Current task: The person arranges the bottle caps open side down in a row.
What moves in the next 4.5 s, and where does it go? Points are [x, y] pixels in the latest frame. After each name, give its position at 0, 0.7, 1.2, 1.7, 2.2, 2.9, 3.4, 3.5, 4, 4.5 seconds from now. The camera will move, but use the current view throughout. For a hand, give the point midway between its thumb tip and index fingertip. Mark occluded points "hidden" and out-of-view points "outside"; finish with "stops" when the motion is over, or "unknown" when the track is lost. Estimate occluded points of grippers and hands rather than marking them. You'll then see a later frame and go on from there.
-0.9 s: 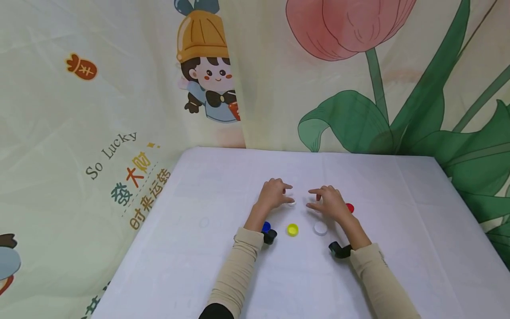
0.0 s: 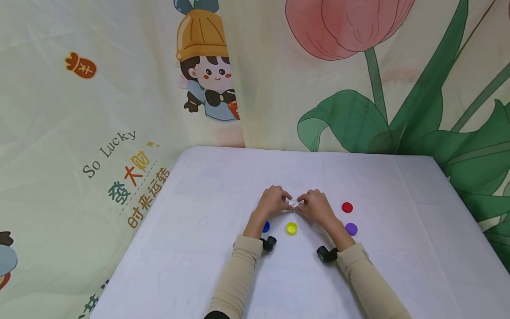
white bottle cap with printed logo: [293, 203] [304, 194] [307, 194] [308, 196] [308, 192] [313, 198] [315, 193] [315, 194] [310, 192] [297, 190]
left hand: [279, 202] [289, 195] [290, 192] [290, 195] [290, 192] [296, 198] [295, 193] [295, 194] [292, 192] [282, 190]
right hand: [282, 204] [293, 195] [297, 196] [296, 197] [297, 200] [300, 199] [302, 196] [302, 196] [297, 192] [285, 190]

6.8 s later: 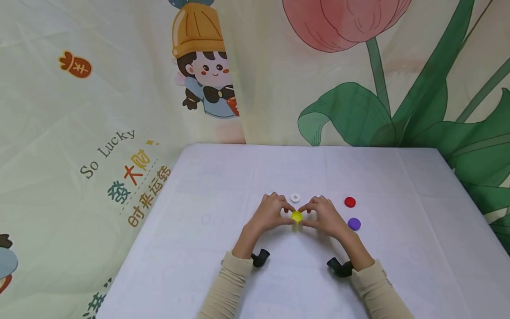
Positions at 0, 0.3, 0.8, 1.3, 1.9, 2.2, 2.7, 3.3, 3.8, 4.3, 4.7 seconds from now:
yellow bottle cap: [296, 217] [302, 205] [309, 203] [311, 203] [309, 200] [310, 201] [311, 205] [309, 204] [297, 204] [293, 216] [293, 221]
left hand: [282, 216] [286, 206] [291, 200] [292, 202] [291, 200] [292, 201] [294, 204] [291, 204] [281, 204] [277, 215] [277, 220]
right hand: [285, 216] [290, 206] [298, 204] [299, 204] [300, 203] [301, 202] [300, 204] [298, 204] [285, 204] [281, 216] [281, 222]

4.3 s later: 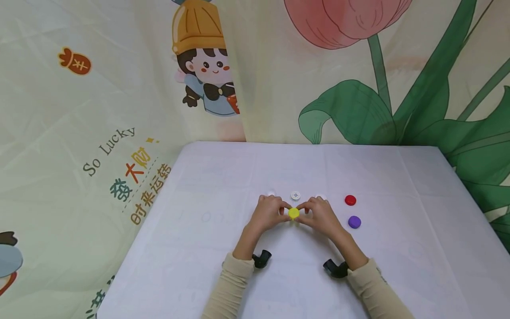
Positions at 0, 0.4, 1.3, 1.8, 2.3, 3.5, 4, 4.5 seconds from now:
blue bottle cap: hidden hidden [266, 221] [268, 219] [275, 205] [288, 206] stops
left hand: [278, 212] [278, 217] [251, 217] [253, 218] [261, 205] [272, 206] stops
right hand: [282, 213] [282, 219] [259, 217] [257, 218] [265, 205] [277, 207] stops

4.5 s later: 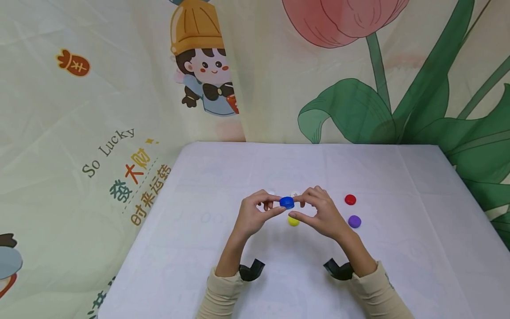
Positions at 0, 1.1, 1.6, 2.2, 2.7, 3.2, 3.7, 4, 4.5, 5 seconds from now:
blue bottle cap: [287, 203] [291, 199] [288, 198] [278, 194] [270, 208] [271, 213] stops
left hand: [270, 204] [274, 200] [271, 199] [261, 198] [254, 210] [255, 215] [246, 197] [252, 184] [257, 191] [260, 189]
right hand: [277, 207] [279, 201] [276, 200] [266, 198] [259, 211] [261, 215] [266, 195] [264, 185] [261, 191] [263, 189]

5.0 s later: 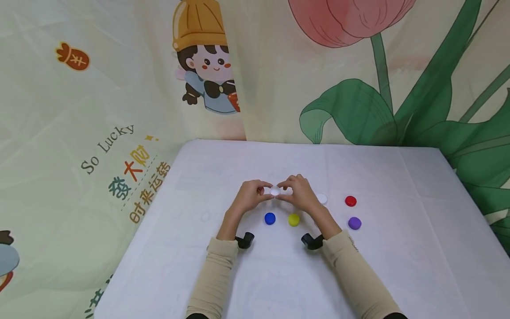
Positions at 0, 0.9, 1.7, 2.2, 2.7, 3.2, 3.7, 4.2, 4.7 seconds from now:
plain white bottle cap: [275, 191] [292, 198] [294, 201] [295, 200] [297, 199] [298, 201] [298, 198] [293, 195] [277, 181]
left hand: [260, 191] [276, 198] [276, 201] [276, 198] [280, 199] [282, 201] [281, 200] [276, 196] [262, 182]
right hand: [263, 191] [282, 199] [283, 202] [284, 200] [288, 198] [288, 199] [287, 199] [281, 195] [266, 182]

